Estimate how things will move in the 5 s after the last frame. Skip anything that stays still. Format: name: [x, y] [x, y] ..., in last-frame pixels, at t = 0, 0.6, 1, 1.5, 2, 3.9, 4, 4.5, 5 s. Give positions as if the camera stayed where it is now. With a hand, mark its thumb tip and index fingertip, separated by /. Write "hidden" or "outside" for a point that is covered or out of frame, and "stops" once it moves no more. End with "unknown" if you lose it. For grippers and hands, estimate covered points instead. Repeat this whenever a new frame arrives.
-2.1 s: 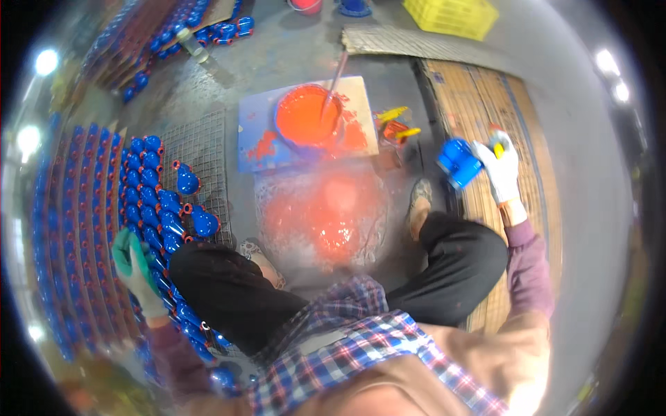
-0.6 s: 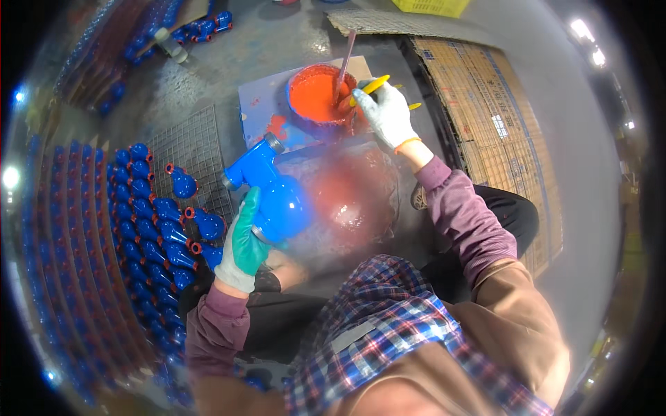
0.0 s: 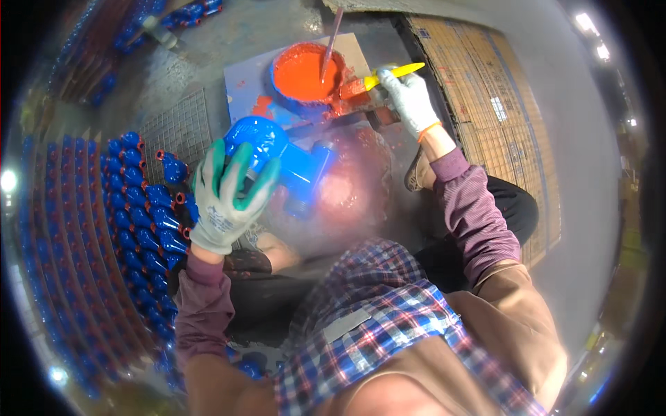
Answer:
blue metal pump housing: [275, 158] [326, 171] [316, 164] [306, 164] [320, 183] [317, 190] [318, 190] [318, 187] [293, 184]
yellow-handled paintbrush: [377, 80] [355, 112] [405, 136] [427, 162] [374, 172] [375, 125] [376, 152] [377, 184] [399, 187]
left hand: [264, 184]/[276, 161] [309, 198]/[329, 189] [296, 179]/[316, 168] [300, 189]/[288, 149] [301, 175]/[314, 167] [321, 201]/[298, 186] [320, 213]/[300, 183] [293, 183]/[299, 158] [302, 215]/[302, 182]
right hand: [382, 73]/[379, 79] [347, 111]/[350, 116] [404, 142]/[393, 129] [422, 167]/[421, 152] [373, 184]/[376, 168] [367, 131]/[374, 121] [365, 156]/[372, 146] [376, 198]/[372, 181] [397, 201]/[396, 187]

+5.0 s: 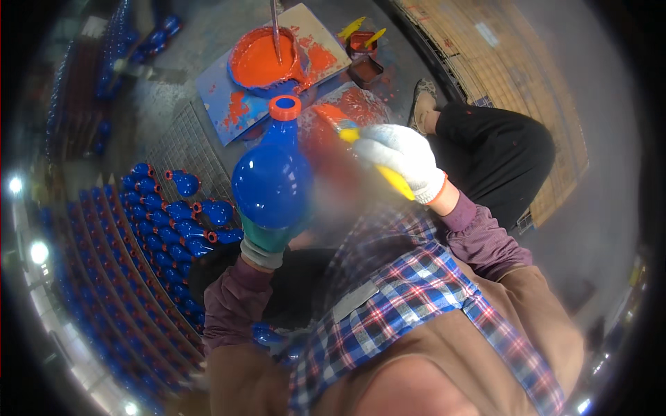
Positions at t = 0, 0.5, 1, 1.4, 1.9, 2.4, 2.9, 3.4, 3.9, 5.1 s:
blue metal pump housing: [274, 172] [253, 191] [297, 176] [272, 155] [259, 155] [221, 157] [246, 168] [298, 181] [280, 181] [241, 155]
yellow-handled paintbrush: [364, 148] [380, 103] [381, 86] [380, 70] [352, 66] [289, 46] [327, 38] [276, 82] [314, 97] [337, 125]
left hand: [288, 198]/[284, 166] [210, 222]/[221, 190] [271, 178]/[289, 157] [258, 176]/[280, 144] [250, 171]/[255, 146] [195, 161]/[222, 142] [245, 169]/[219, 149] [300, 210]/[308, 192] [280, 182]/[252, 157] [210, 153]/[248, 138]
right hand: [369, 163]/[358, 149] [380, 116]/[381, 97] [385, 92]/[385, 76] [389, 72]/[385, 61] [355, 61]/[351, 54] [280, 52]/[294, 45] [324, 33]/[329, 34] [268, 70]/[275, 76] [309, 105]/[298, 93] [339, 138]/[327, 121]

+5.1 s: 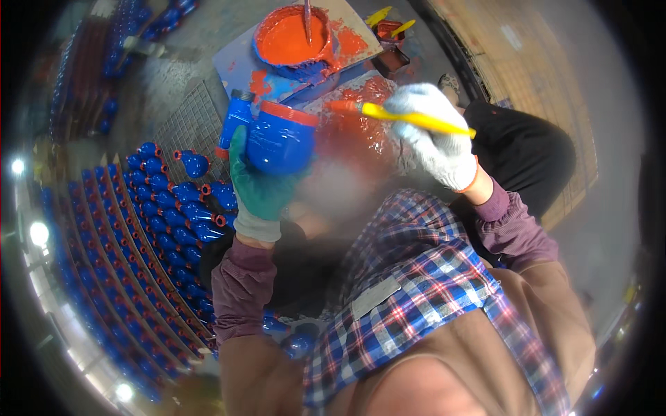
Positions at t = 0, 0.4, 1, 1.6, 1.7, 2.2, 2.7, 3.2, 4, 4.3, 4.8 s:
blue metal pump housing: [272, 137] [307, 155] [318, 153] [311, 150] [318, 152] [322, 157] [284, 159] [304, 167] [306, 149] [318, 153] [319, 154]
yellow-handled paintbrush: [398, 116] [353, 59] [367, 87] [390, 115] [385, 116] [369, 119] [374, 126] [416, 103] [412, 82] [377, 69] [375, 131]
left hand: [237, 133]/[279, 118] [302, 168]/[279, 136] [310, 170]/[304, 137] [328, 165]/[299, 141] [327, 163]/[313, 144] [305, 144]/[323, 132] [284, 178]/[298, 153] [269, 171]/[296, 158] [319, 178]/[300, 147] [332, 179]/[306, 147] [295, 149]/[318, 139]
right hand: [397, 130]/[388, 110] [344, 42]/[350, 49] [357, 84]/[358, 72] [384, 118]/[385, 101] [376, 121]/[377, 103] [367, 129]/[366, 108] [390, 145]/[376, 128] [414, 112]/[411, 92] [408, 88]/[408, 71] [373, 78]/[376, 65] [372, 143]/[369, 122]

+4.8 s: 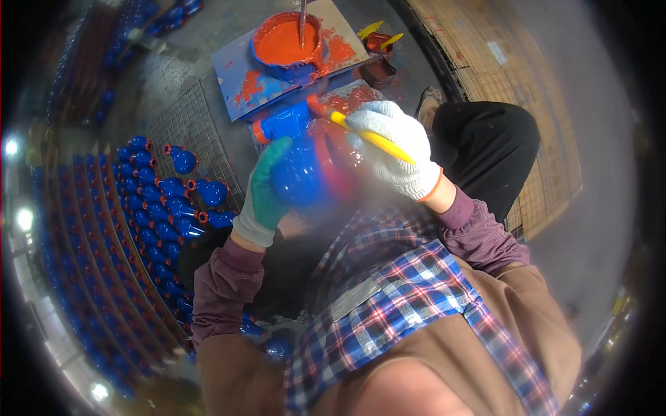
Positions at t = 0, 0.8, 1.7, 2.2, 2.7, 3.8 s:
blue metal pump housing: [302, 154] [252, 138] [259, 137] [234, 166] [221, 153] [217, 165]
yellow-handled paintbrush: [356, 127] [334, 54] [321, 101] [341, 27] [371, 20] [360, 16]
left hand: [277, 145]/[301, 138] [204, 144]/[255, 116] [204, 144]/[248, 114] [210, 149]/[234, 144] [224, 144]/[208, 158] [201, 164]/[184, 153]
right hand: [352, 140]/[350, 117] [343, 59]/[316, 42] [341, 113]/[322, 94] [353, 39]/[333, 19] [384, 42]/[369, 22] [370, 27]/[362, 12]

